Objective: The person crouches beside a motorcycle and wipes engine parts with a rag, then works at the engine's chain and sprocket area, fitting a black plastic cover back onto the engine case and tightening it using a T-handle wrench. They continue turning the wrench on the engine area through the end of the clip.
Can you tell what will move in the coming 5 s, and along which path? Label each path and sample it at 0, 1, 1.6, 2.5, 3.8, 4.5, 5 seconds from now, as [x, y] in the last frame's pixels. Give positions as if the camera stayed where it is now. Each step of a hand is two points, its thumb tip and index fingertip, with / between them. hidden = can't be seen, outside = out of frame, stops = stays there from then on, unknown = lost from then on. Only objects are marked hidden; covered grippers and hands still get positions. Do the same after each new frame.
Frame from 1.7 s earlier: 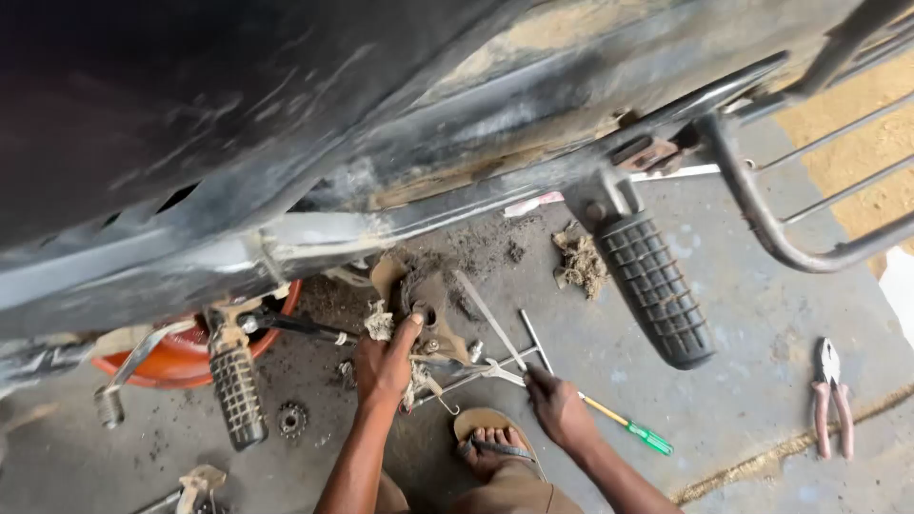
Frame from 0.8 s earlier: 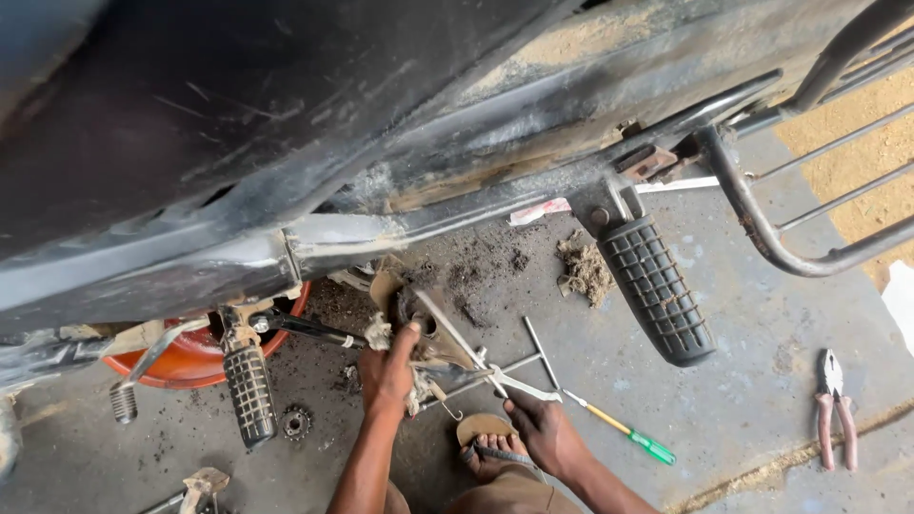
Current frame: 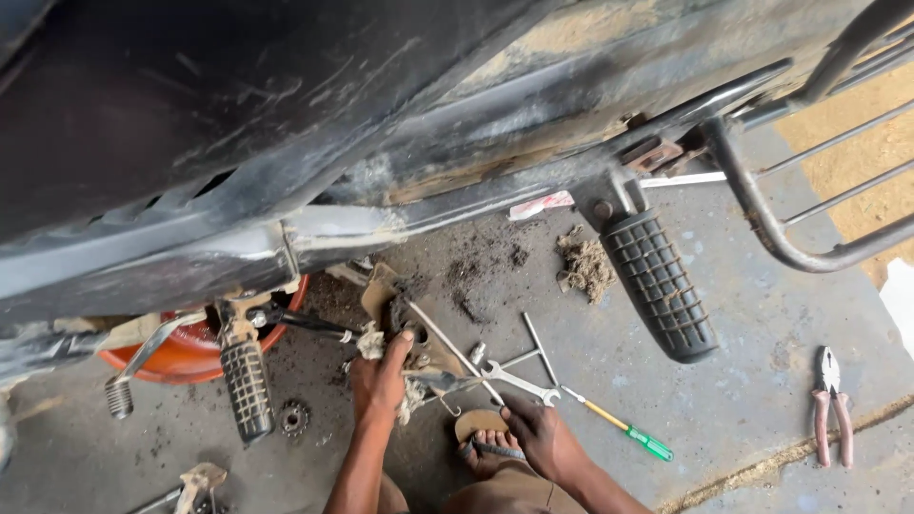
black plastic sprocket cover: [410, 328] [413, 317] [421, 333] [459, 327] [426, 333] [441, 327] [428, 321]
long yellow-handled screwdriver: [468, 366] [498, 351] [487, 362] [551, 460] stops
dirty brown rag: [583, 266] [583, 266] [583, 266] [511, 295] [434, 329] [468, 336] [484, 374]
off-white cotton rag: [371, 343] [381, 341] [378, 346] [420, 344] [392, 342] [395, 335] [390, 328]
left hand: [408, 331]/[397, 378] [417, 335]/[401, 371] [409, 338]/[412, 359] [456, 343]/[440, 347] [421, 344]/[401, 381] [435, 340]/[409, 383] [423, 338]/[389, 364]
right hand: [506, 410]/[504, 396] [535, 403]/[535, 391] [534, 410]/[528, 390] [519, 311]/[514, 288] [456, 360]/[427, 343] [474, 362]/[475, 339] [509, 389]/[495, 367]

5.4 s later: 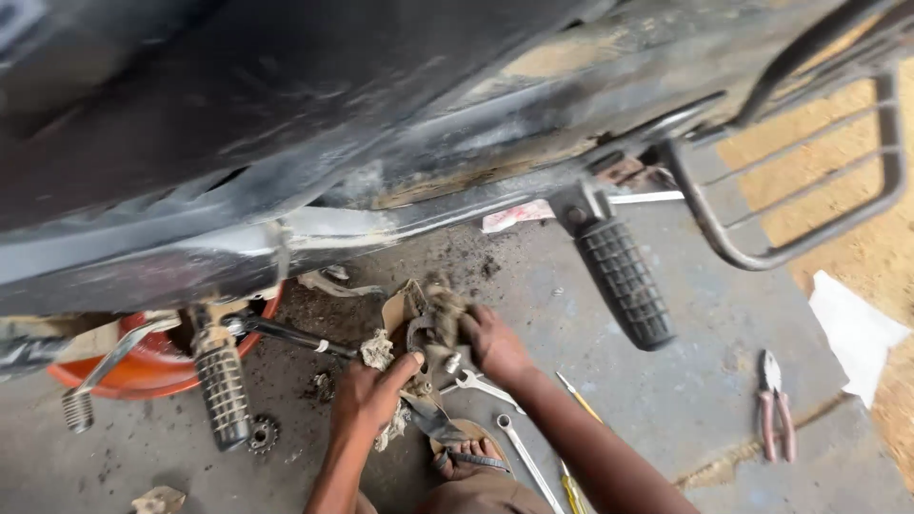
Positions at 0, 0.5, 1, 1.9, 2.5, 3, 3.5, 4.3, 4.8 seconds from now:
black plastic sprocket cover: [417, 340] [424, 368] [449, 409] [440, 344] [455, 330] [429, 327] [481, 356] [489, 347] [449, 331]
dirty brown rag: [444, 311] [438, 329] [434, 331] [489, 322] [514, 315] [553, 350] [551, 303] [551, 303] [552, 334]
off-white cotton rag: [377, 351] [392, 369] [417, 375] [391, 352] [410, 337] [385, 343] [449, 403] [435, 338] [412, 378]
left hand: [409, 355]/[380, 398] [421, 367]/[400, 394] [455, 390]/[423, 422] [428, 362]/[405, 393] [445, 339]/[419, 379] [434, 332]/[421, 371] [433, 344]/[462, 349] [475, 359]/[448, 358] [428, 334]/[419, 328]
right hand: [473, 335]/[458, 318] [475, 348]/[449, 341] [444, 375]/[433, 360] [500, 355]/[494, 341] [518, 336]/[524, 321] [553, 358]/[543, 354] [491, 388]/[495, 362] [516, 291]/[505, 303] [562, 341]/[550, 322]

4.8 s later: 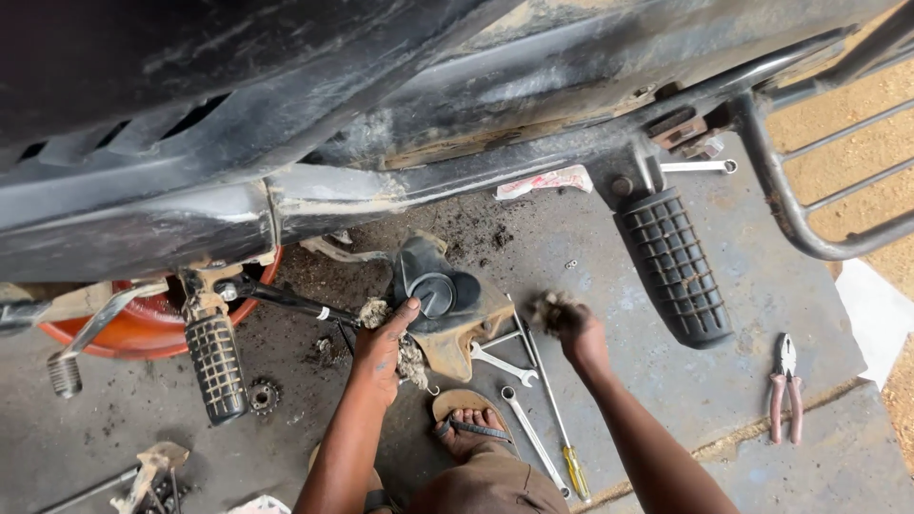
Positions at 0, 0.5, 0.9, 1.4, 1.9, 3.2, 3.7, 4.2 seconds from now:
black plastic sprocket cover: [441, 303] [417, 305] [424, 299] [414, 310] [393, 296] [500, 347] [498, 377] [514, 393]
dirty brown rag: [550, 311] [493, 352] [484, 323] [500, 310] [445, 289] [611, 229] [551, 298] [514, 317]
off-white cotton rag: [400, 350] [401, 357] [403, 359] [400, 370] [371, 342] [454, 372] [450, 401] [470, 402]
left hand: [418, 305]/[410, 298] [398, 308]/[391, 307] [400, 317]/[386, 318] [391, 325]/[384, 316] [401, 339]/[391, 337] [460, 397]/[449, 361] [453, 419]/[448, 365] [449, 389]/[476, 362]
right hand: [557, 317]/[546, 297] [495, 363]/[490, 343] [474, 337]/[475, 309] [502, 310]/[498, 288] [460, 311]/[460, 287] [654, 214]/[650, 203] [563, 290]/[560, 282] [515, 298]/[505, 295]

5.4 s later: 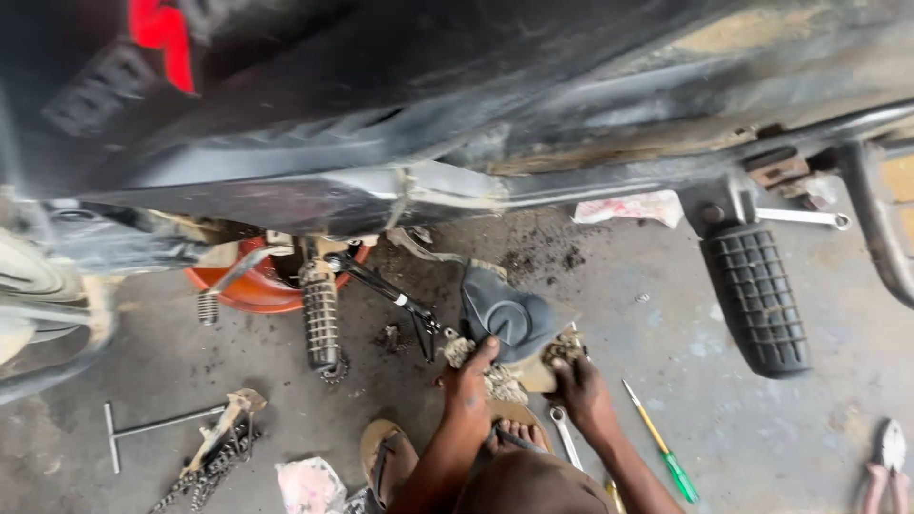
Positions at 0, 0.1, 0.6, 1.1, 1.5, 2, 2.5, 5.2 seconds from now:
black plastic sprocket cover: [508, 321] [503, 323] [542, 356] [533, 379] [499, 370] [534, 380] [569, 382] [523, 508]
dirty brown rag: [566, 351] [569, 347] [658, 398] [662, 379] [662, 379] [662, 379] [662, 379] hidden
off-white cotton rag: [494, 378] [488, 380] [495, 377] [504, 402] [479, 358] [449, 377] [427, 424] [228, 440]
T-handle socket wrench: [441, 390] [441, 390] [441, 390] [441, 390] [441, 390] [441, 390] [441, 390] [425, 367]
left hand: [491, 342]/[474, 341] [489, 347]/[485, 333] [523, 376]/[519, 361] [527, 405]/[525, 411] [505, 372]/[520, 378] [444, 393]/[454, 374] [428, 413]/[419, 414] [200, 357]/[216, 333]
right hand: [559, 365]/[560, 373] [559, 359]/[562, 372] [655, 414]/[677, 387] [567, 388]/[570, 376] [513, 402]/[501, 379] [520, 390]/[520, 375] [562, 422]/[604, 367] [401, 506]/[418, 491]

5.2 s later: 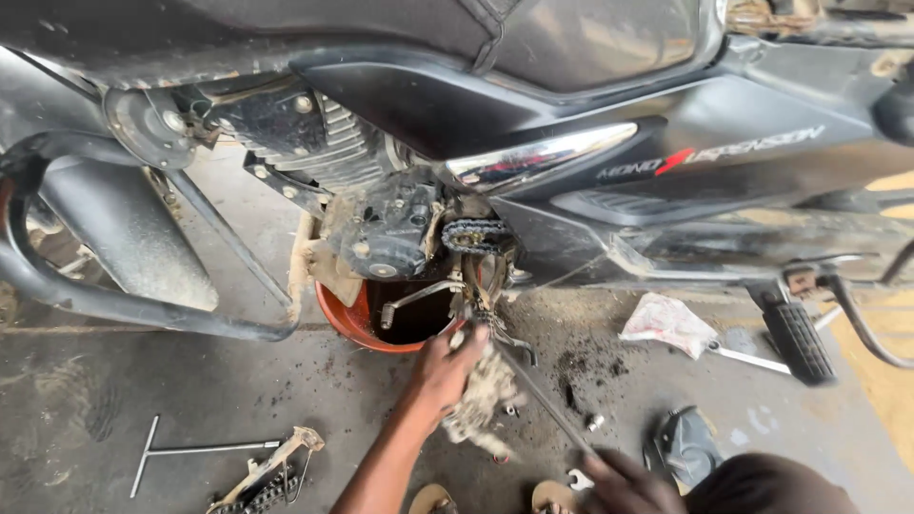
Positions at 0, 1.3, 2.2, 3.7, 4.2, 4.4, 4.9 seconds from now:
off-white cotton rag: [480, 400] [381, 318] [365, 305] [507, 432] [555, 425] [535, 426] [345, 384]
T-handle socket wrench: [543, 400] [473, 350] [474, 349] [448, 345] [459, 334] [455, 338] [485, 353]
left hand: [483, 336]/[470, 329] [387, 303]/[375, 312] [379, 296]/[367, 319] [536, 429]/[515, 413] [575, 423]/[538, 431] [558, 425]/[532, 439] [340, 336]/[342, 334]
right hand: [593, 459]/[590, 461] [481, 408]/[461, 405] [498, 402]/[469, 402] unknown

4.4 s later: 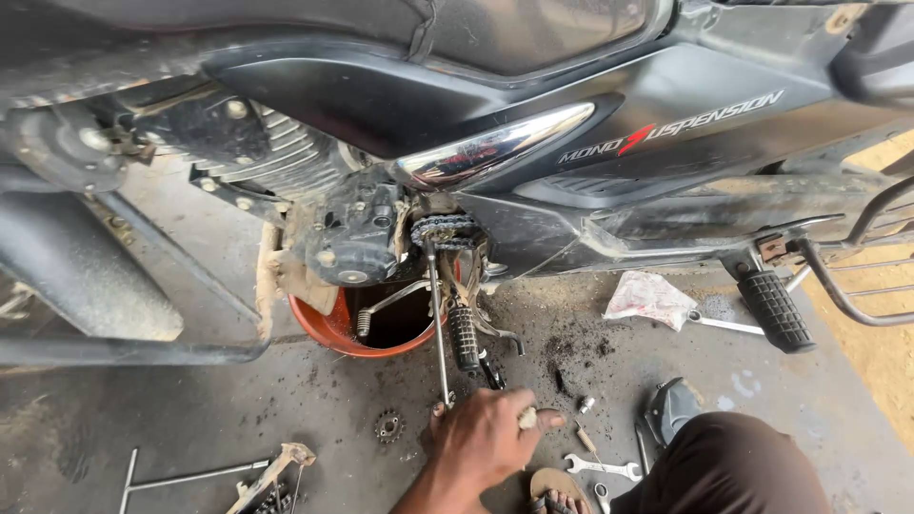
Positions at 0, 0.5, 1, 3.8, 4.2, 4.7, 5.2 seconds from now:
off-white cotton rag: [527, 418] [328, 396] [359, 396] [371, 347] [432, 339] [502, 357] [509, 350]
T-handle socket wrench: [440, 337] [472, 344] [485, 335] hidden [482, 468] stops
left hand: [549, 415]/[525, 431] [317, 347]/[320, 345] [348, 344]/[355, 348] [363, 306]/[358, 331] [436, 353]/[426, 322] [515, 353]/[498, 353] [518, 340]/[505, 346]

